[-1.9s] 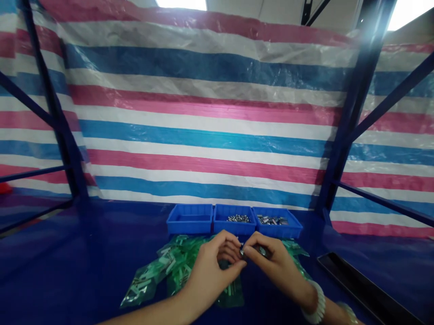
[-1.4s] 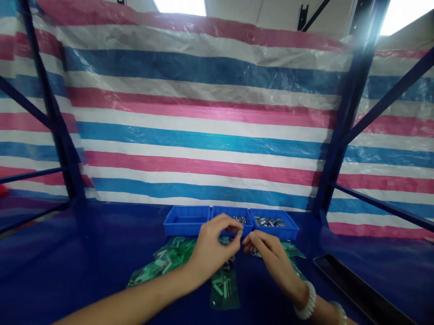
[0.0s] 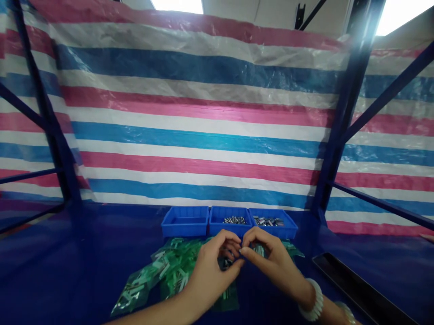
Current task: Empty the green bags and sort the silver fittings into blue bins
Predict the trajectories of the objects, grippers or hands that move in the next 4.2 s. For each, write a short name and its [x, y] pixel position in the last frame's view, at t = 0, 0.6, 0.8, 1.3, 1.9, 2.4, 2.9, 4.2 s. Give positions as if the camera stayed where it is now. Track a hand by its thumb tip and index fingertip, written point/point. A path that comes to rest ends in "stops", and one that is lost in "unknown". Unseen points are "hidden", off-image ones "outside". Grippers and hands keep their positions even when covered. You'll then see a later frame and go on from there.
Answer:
small silver fitting: [241, 251] [240, 207] hidden hidden hidden hidden hidden hidden
left hand: [241, 259]/[242, 247] [239, 211]/[245, 207] [236, 216]/[242, 205] [225, 246]/[237, 234] [239, 251]/[242, 247] [234, 216]/[246, 207] [227, 245]/[240, 236] [215, 214]/[223, 208]
right hand: [242, 248]/[244, 252] [248, 231]/[246, 246] [239, 256]/[230, 253] [243, 245]/[240, 244] [241, 241]/[243, 260] [248, 249]/[243, 246] [242, 248]/[238, 247] [239, 246]/[230, 240]

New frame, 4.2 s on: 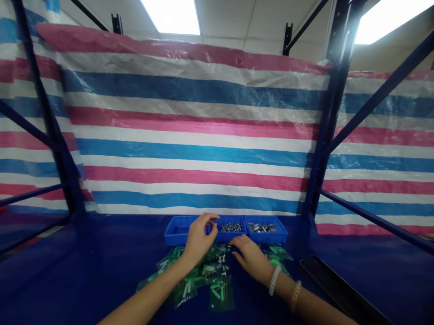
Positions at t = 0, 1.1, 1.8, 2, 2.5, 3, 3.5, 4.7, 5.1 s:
small silver fitting: hidden hidden [240, 252] [237, 254] [237, 251] [231, 217] hidden hidden hidden
left hand: [214, 225]/[221, 220] [216, 239]/[221, 236] [226, 254]/[232, 248] [233, 259]/[235, 251] [236, 257]/[235, 250] [232, 224]/[234, 219] [224, 237]/[230, 231] [230, 230]/[236, 220] [222, 244]/[228, 236]
right hand: [236, 252]/[228, 248] [240, 273]/[233, 267] [237, 257]/[241, 253] [237, 257]/[238, 254] [236, 243]/[236, 262] [235, 257]/[237, 262] [237, 253]/[233, 253] [232, 264]/[227, 262] [239, 245]/[234, 244]

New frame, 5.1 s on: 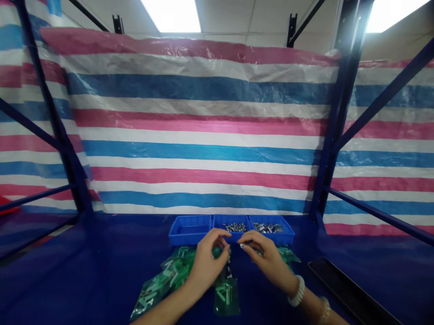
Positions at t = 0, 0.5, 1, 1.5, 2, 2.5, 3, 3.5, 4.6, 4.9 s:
small silver fitting: hidden hidden hidden hidden [239, 254] [238, 255] [235, 217] hidden hidden hidden
left hand: [226, 245]/[232, 237] [241, 263]/[240, 257] [237, 225]/[239, 215] [220, 239]/[225, 230] [228, 257]/[235, 249] [242, 261]/[238, 257] [236, 221]/[235, 217] [224, 231]/[226, 229] [244, 266]/[239, 251] [243, 243]/[240, 242]
right hand: [243, 246]/[238, 245] [241, 250]/[244, 259] [241, 248]/[241, 259] [235, 277]/[233, 277] [240, 253]/[238, 253] [239, 251]/[242, 262] [251, 234]/[252, 253] [234, 272]/[227, 272] [242, 249]/[244, 257] [245, 244]/[246, 265]

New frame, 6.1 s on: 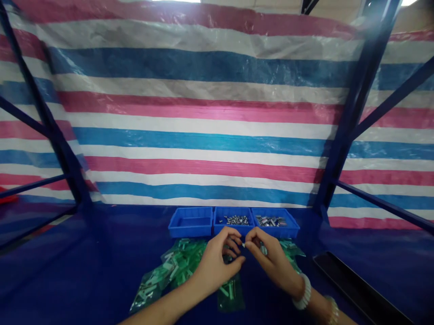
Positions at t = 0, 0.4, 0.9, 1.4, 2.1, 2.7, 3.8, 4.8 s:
pile of green plastic bags: [174, 266] [174, 266] [174, 266] [174, 266] [174, 266] [174, 266] [174, 266] [189, 271]
small silver fitting: [244, 245] [244, 234] hidden hidden hidden hidden hidden hidden
left hand: [241, 258]/[242, 239] [246, 233]/[244, 233] [229, 234]/[226, 233] [239, 256]/[240, 246] [238, 213]/[237, 202] [225, 234]/[226, 228] [246, 260]/[244, 259] [210, 264]/[215, 237]
right hand: [246, 242]/[247, 248] [250, 239]/[251, 260] [236, 259]/[228, 260] [243, 245]/[244, 247] [242, 242]/[242, 260] [237, 261]/[231, 263] [241, 243]/[247, 260] [239, 251]/[226, 243]

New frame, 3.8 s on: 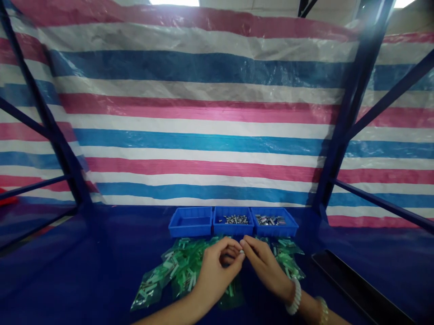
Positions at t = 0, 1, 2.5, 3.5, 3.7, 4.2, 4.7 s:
pile of green plastic bags: [176, 265] [191, 266] [198, 268] [194, 269] stops
small silver fitting: hidden hidden hidden [239, 250] [238, 256] [235, 208] hidden
left hand: [245, 257]/[243, 257] [210, 263]/[214, 236] [200, 297]/[206, 253] [236, 263]/[235, 245] [241, 261]/[237, 255] [236, 214]/[236, 208] [219, 229]/[216, 216]
right hand: [240, 241]/[246, 258] [238, 249]/[225, 242] [243, 259]/[232, 261] [242, 248]/[242, 249] [239, 251]/[241, 257] [254, 231]/[251, 243] [239, 257]/[231, 258]

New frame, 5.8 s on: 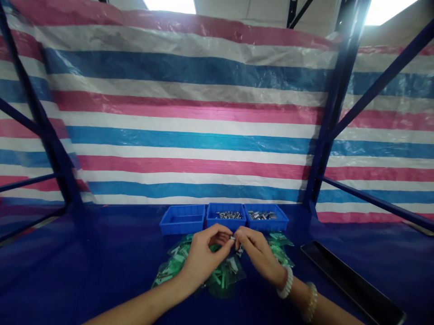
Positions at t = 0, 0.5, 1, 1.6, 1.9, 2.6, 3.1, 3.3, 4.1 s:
small silver fitting: hidden hidden hidden hidden hidden hidden hidden [238, 242] [236, 229]
left hand: [233, 239]/[233, 237] [225, 222]/[229, 215] [223, 230]/[227, 218] [236, 242]/[233, 235] [238, 239]/[235, 237] [221, 215]/[226, 207] [219, 236]/[227, 230] [221, 238]/[227, 231] [234, 230]/[234, 227]
right hand: [237, 231]/[238, 250] [237, 248]/[231, 244] [238, 239]/[232, 236] [233, 232]/[235, 232] [237, 228]/[236, 233] [244, 242]/[235, 242] [242, 251]/[238, 255] [240, 242]/[235, 243] [239, 226]/[235, 238]

